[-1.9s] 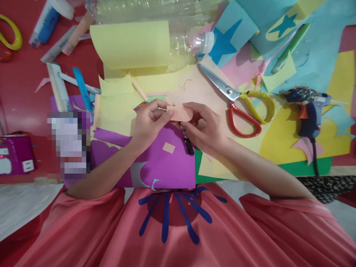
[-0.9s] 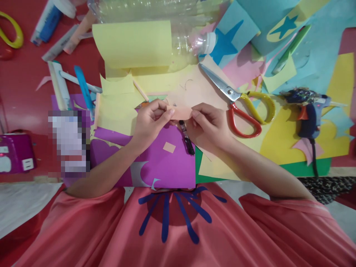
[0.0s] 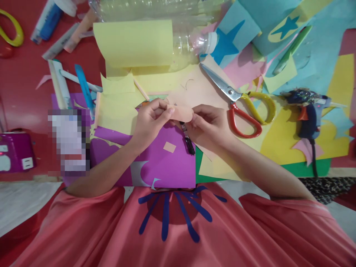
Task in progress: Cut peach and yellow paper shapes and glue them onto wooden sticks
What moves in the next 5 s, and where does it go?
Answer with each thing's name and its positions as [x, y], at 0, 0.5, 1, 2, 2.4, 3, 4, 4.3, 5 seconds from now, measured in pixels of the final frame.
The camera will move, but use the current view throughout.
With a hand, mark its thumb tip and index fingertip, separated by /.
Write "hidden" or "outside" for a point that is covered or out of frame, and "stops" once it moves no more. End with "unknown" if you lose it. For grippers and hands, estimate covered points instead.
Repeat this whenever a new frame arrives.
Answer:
rounded peach paper strip: [181, 113] [182, 115] [182, 118] [183, 121] [182, 122] [182, 123] [183, 121] [183, 119] [183, 123]
left hand: [172, 106]/[162, 114] [173, 108]/[162, 115] [175, 110]/[164, 118] [178, 120]/[172, 124] [179, 122]/[173, 125] [179, 119]/[173, 124] [173, 116]/[170, 121] [177, 119]/[172, 123] [175, 120]/[171, 124]
right hand: [179, 114]/[177, 119] [177, 116]/[177, 122] [176, 119]/[179, 127] [175, 121]/[177, 124] [176, 122]/[177, 126] [174, 121]/[178, 125] [174, 121]/[178, 122] [176, 118]/[180, 121] [177, 120]/[178, 125]

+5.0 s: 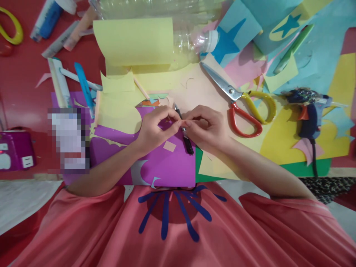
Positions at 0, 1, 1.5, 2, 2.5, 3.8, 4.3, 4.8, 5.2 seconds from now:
rounded peach paper strip: [183, 122] [182, 121] [182, 121] [194, 115] [185, 120] [190, 122] [183, 122] [187, 118] [189, 116]
left hand: [175, 119]/[171, 124] [173, 117]/[170, 120] [171, 112]/[166, 117] [176, 114]/[171, 112] [174, 119]/[171, 123] [163, 106]/[167, 97] [175, 116]/[168, 121] [170, 107]/[166, 118] [181, 130]/[176, 125]
right hand: [177, 120]/[178, 124] [177, 118]/[179, 123] [177, 118]/[178, 123] [185, 107]/[186, 113] [176, 117]/[178, 120] [182, 109]/[184, 116] [180, 111]/[179, 119] [184, 106]/[185, 112] [187, 102]/[187, 111]

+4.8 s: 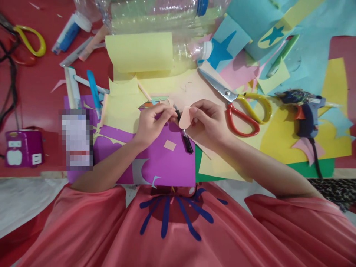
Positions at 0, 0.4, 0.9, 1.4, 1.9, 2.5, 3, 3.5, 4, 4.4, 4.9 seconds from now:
rounded peach paper strip: [186, 118] [187, 115] [185, 117] [179, 128] [178, 122] [181, 122] [181, 124] [182, 122] [182, 120] [181, 121] [181, 117]
left hand: [169, 107]/[166, 119] [181, 129]/[176, 125] [174, 125]/[175, 120] [174, 126]/[176, 118] [177, 119]/[169, 114] [177, 117]/[170, 120] [176, 115]/[168, 120] [172, 114]/[168, 108] [178, 117]/[170, 118] [174, 115]/[166, 118] [178, 114]/[168, 120]
right hand: [182, 106]/[183, 112] [184, 103]/[186, 111] [182, 105]/[183, 113] [175, 117]/[177, 125] [175, 121]/[174, 113] [174, 120]/[175, 117] [174, 118]/[180, 120] [175, 114]/[184, 117] [175, 117]/[184, 119] [175, 117]/[183, 120] [177, 113]/[180, 119]

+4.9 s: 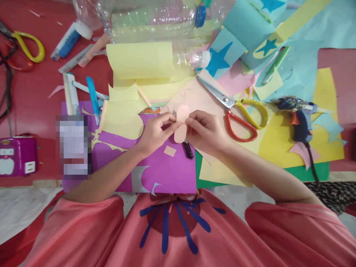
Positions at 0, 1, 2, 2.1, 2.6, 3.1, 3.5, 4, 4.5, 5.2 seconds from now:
left hand: [178, 120]/[168, 125] [181, 122]/[164, 129] [175, 119]/[165, 127] [176, 118]/[165, 127] [181, 130]/[171, 130] [177, 117]/[163, 126] [175, 114]/[163, 124] [170, 121]/[173, 115] [178, 120]/[172, 120] [181, 126]/[173, 131]
right hand: [177, 118]/[180, 125] [176, 122]/[183, 130] [177, 120]/[182, 129] [178, 118]/[180, 126] [176, 125]/[184, 132] [176, 130]/[175, 127] [175, 131]/[175, 122] [176, 125]/[175, 120] [177, 123]/[177, 121] [176, 119]/[184, 126]

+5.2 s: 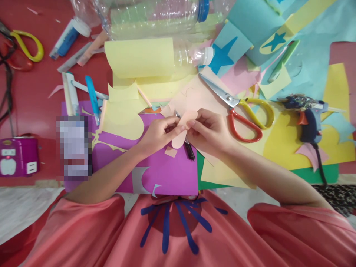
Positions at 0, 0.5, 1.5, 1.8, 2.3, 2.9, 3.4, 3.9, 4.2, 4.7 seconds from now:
left hand: [183, 126]/[175, 132] [182, 126]/[171, 135] [182, 127]/[172, 135] [182, 126]/[172, 135] [175, 127]/[165, 137] [178, 124]/[167, 133] [176, 125]/[167, 135] [175, 121]/[167, 133] [182, 122]/[171, 127] [182, 121]/[171, 130]
right hand: [177, 119]/[185, 126] [179, 116]/[187, 127] [182, 115]/[187, 126] [183, 115]/[188, 126] [184, 115]/[188, 125] [175, 124]/[184, 131] [175, 123]/[184, 131] [178, 120]/[180, 128] [175, 124]/[180, 131] [176, 125]/[183, 132]

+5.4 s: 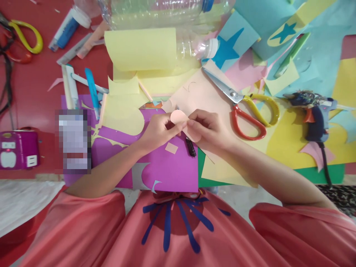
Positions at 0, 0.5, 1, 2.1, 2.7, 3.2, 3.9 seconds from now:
rounded peach paper strip: [185, 125] [189, 118] [184, 120] [184, 124] [184, 120] [186, 118] [189, 114]
left hand: [184, 122]/[175, 126] [175, 121]/[173, 123] [182, 118]/[167, 125] [179, 124]/[170, 129] [179, 118]/[168, 124] [179, 118]/[170, 123] [170, 112]/[169, 105]
right hand: [178, 121]/[182, 128] [183, 114]/[187, 121] [178, 121]/[185, 128] [176, 123]/[186, 129] [179, 120]/[186, 124] [178, 119]/[181, 122] [185, 114]/[188, 117]

